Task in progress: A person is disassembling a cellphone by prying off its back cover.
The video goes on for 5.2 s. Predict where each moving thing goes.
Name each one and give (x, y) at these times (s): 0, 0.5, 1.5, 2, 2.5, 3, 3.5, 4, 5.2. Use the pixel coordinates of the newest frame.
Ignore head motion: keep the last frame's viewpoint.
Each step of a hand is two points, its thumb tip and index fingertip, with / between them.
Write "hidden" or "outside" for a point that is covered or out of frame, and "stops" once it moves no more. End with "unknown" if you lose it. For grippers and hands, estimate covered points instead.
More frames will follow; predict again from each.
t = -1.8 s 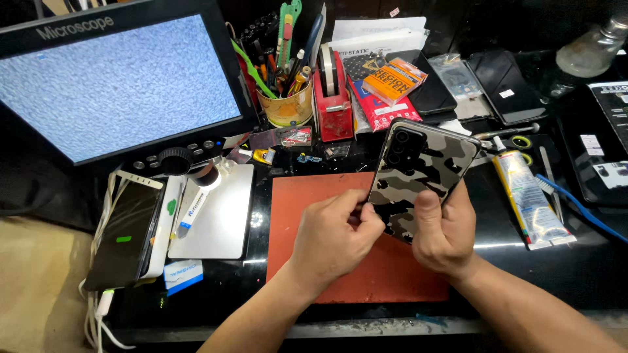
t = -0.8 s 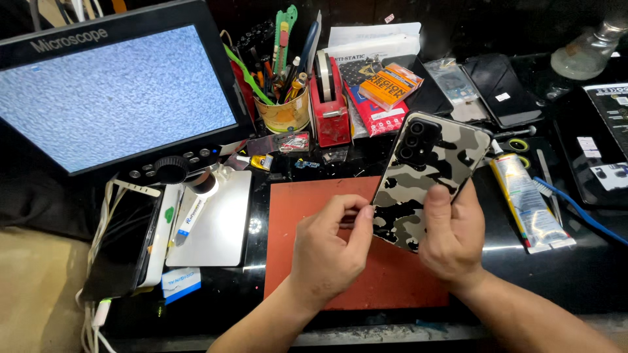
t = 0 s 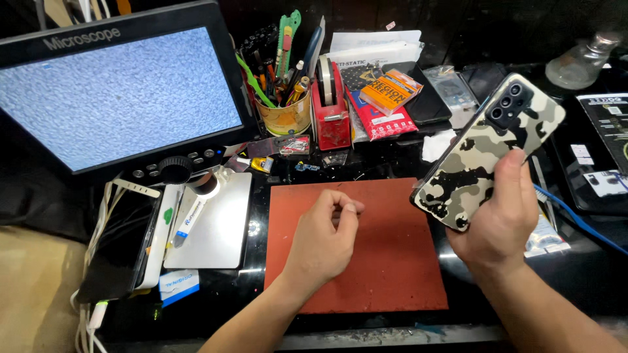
camouflage-patterned smartphone: (487, 151) (445, 172) (435, 159) (421, 159) (401, 170) (413, 177) (412, 178) (420, 180) (373, 214)
left hand: (349, 207)/(353, 213) (371, 210)/(374, 218) (345, 204)/(337, 226) (396, 224)/(392, 218) (387, 215)/(395, 203) (387, 219)/(385, 208) (387, 222)/(387, 203) (394, 223)/(365, 206) (323, 185)/(330, 169)
right hand: (520, 151)/(495, 129) (466, 173)/(452, 144) (487, 151)/(449, 121) (445, 171)/(424, 147) (429, 181)/(423, 154) (426, 183)/(423, 148) (427, 184)/(424, 148) (439, 184)/(422, 149) (375, 240)/(381, 201)

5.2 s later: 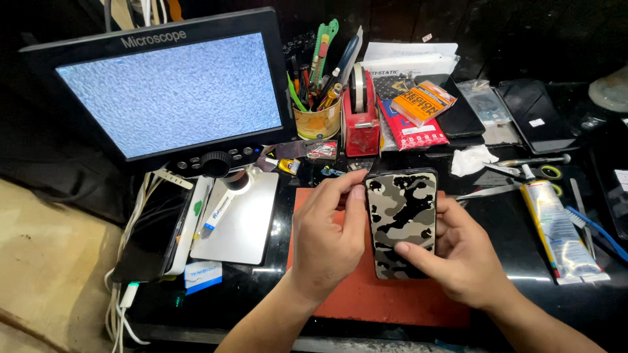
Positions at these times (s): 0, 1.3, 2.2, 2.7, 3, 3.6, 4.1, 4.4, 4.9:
camouflage-patterned smartphone: (403, 224) (399, 224) (404, 221) (399, 222) (396, 225) (405, 233) (418, 238) (425, 240) (469, 220)
left hand: (357, 189)/(365, 174) (356, 192)/(364, 185) (367, 192)/(365, 179) (362, 192)/(366, 180) (354, 192)/(356, 196) (357, 199)/(358, 186) (363, 206)/(376, 192) (356, 208)/(373, 211) (430, 326)/(406, 289)
right hand: (401, 250)/(410, 211) (402, 248)/(424, 211) (401, 248)/(416, 213) (401, 244)/(421, 211) (400, 245)/(397, 224) (406, 257)/(409, 211) (419, 257)/(416, 206) (432, 254)/(424, 210) (481, 218)/(454, 183)

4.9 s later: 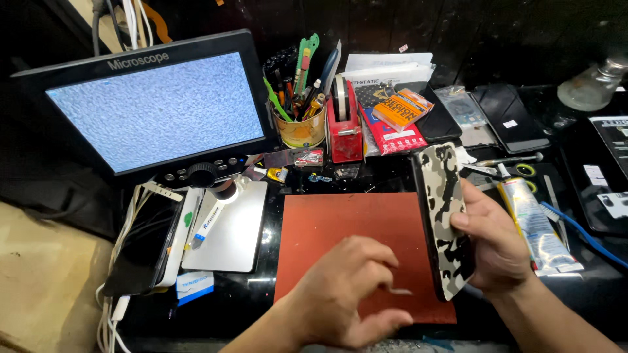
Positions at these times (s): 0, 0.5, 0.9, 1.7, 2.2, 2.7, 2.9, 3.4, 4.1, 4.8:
camouflage-patterned smartphone: (444, 220) (431, 238) (419, 242) (400, 244) (399, 245) (400, 245) (402, 245) (403, 247) (440, 215) (430, 209)
left hand: (408, 320)/(386, 286) (401, 214)/(391, 184) (384, 218)/(373, 196) (361, 222)/(351, 199) (358, 225)/(348, 221) (360, 226)/(348, 224) (349, 218)/(350, 200) (338, 212)/(346, 213) (353, 249)/(352, 239) (366, 299)/(376, 296)
right hand: (454, 217)/(430, 185) (437, 237)/(414, 202) (424, 243)/(407, 206) (403, 244)/(387, 212) (401, 244)/(386, 213) (403, 245)/(385, 212) (404, 245)/(386, 212) (402, 247)/(385, 214) (447, 211)/(430, 184) (437, 211)/(427, 190)

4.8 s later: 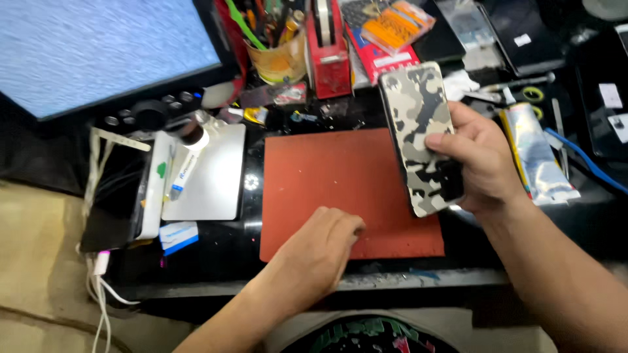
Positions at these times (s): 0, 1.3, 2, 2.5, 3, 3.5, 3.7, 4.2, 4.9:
camouflage-patterned smartphone: (422, 137) (398, 133) (381, 110) (380, 125) (390, 118) (409, 115) (398, 115) (383, 129) (449, 77)
right hand: (430, 138)/(420, 116) (407, 135)/(399, 97) (382, 143)/(400, 110) (385, 138)/(396, 104) (390, 137)/(403, 102) (404, 146)/(429, 116) (396, 148)/(419, 114) (388, 159)/(408, 128) (465, 76)/(470, 45)

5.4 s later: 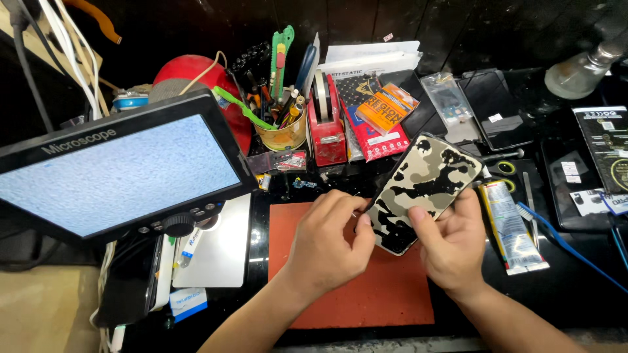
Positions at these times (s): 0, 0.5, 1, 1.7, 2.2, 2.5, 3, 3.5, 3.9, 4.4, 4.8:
camouflage-patterned smartphone: (421, 193) (417, 200) (423, 196) (477, 171) (438, 186) (426, 198) (423, 200) (428, 196) (430, 191) (446, 189) (416, 215)
left hand: (363, 219)/(366, 207) (353, 215)/(362, 205) (359, 213)/(365, 207) (333, 218)/(346, 209) (350, 241)/(347, 255) (407, 275)/(402, 224) (409, 284)/(397, 237) (390, 262)/(390, 228) (374, 237)/(369, 246) (336, 263)/(334, 258) (330, 231)/(342, 237)
right hand: (416, 211)/(438, 181) (407, 226)/(434, 202) (414, 217)/(441, 188) (483, 188)/(509, 139) (449, 194)/(444, 150) (438, 200)/(428, 157) (434, 202)/(421, 165) (437, 200)/(426, 159) (441, 195)/(442, 154) (458, 197)/(458, 150) (425, 221)/(422, 182)

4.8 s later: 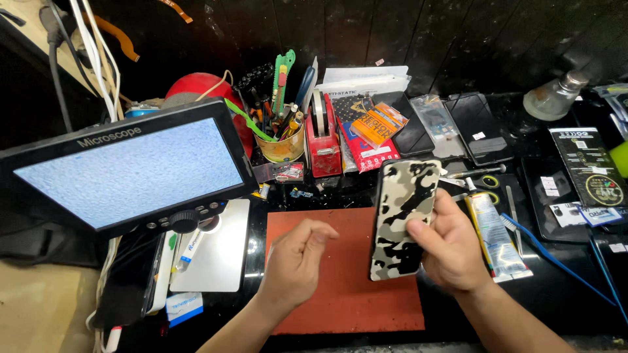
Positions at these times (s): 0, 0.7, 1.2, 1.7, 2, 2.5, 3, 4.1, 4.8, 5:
camouflage-patterned smartphone: (404, 220) (400, 246) (389, 240) (378, 194) (393, 194) (404, 222) (397, 240) (384, 234) (405, 233) (407, 231)
left hand: (324, 232)/(336, 239) (364, 235)/(357, 200) (370, 225)/(352, 183) (335, 210)/(331, 202) (381, 241)/(358, 223) (350, 231)/(359, 219) (355, 206)/(360, 194) outside (378, 272)/(357, 246) (381, 265)/(364, 242)
right hand: (412, 224)/(409, 189) (403, 230)/(377, 211) (396, 236)/(377, 208) (454, 211)/(423, 178) (397, 210)/(394, 177) (412, 218)/(400, 183) (400, 238)/(388, 198) (393, 238)/(380, 209) (394, 247)/(402, 224) (394, 244)/(404, 226)

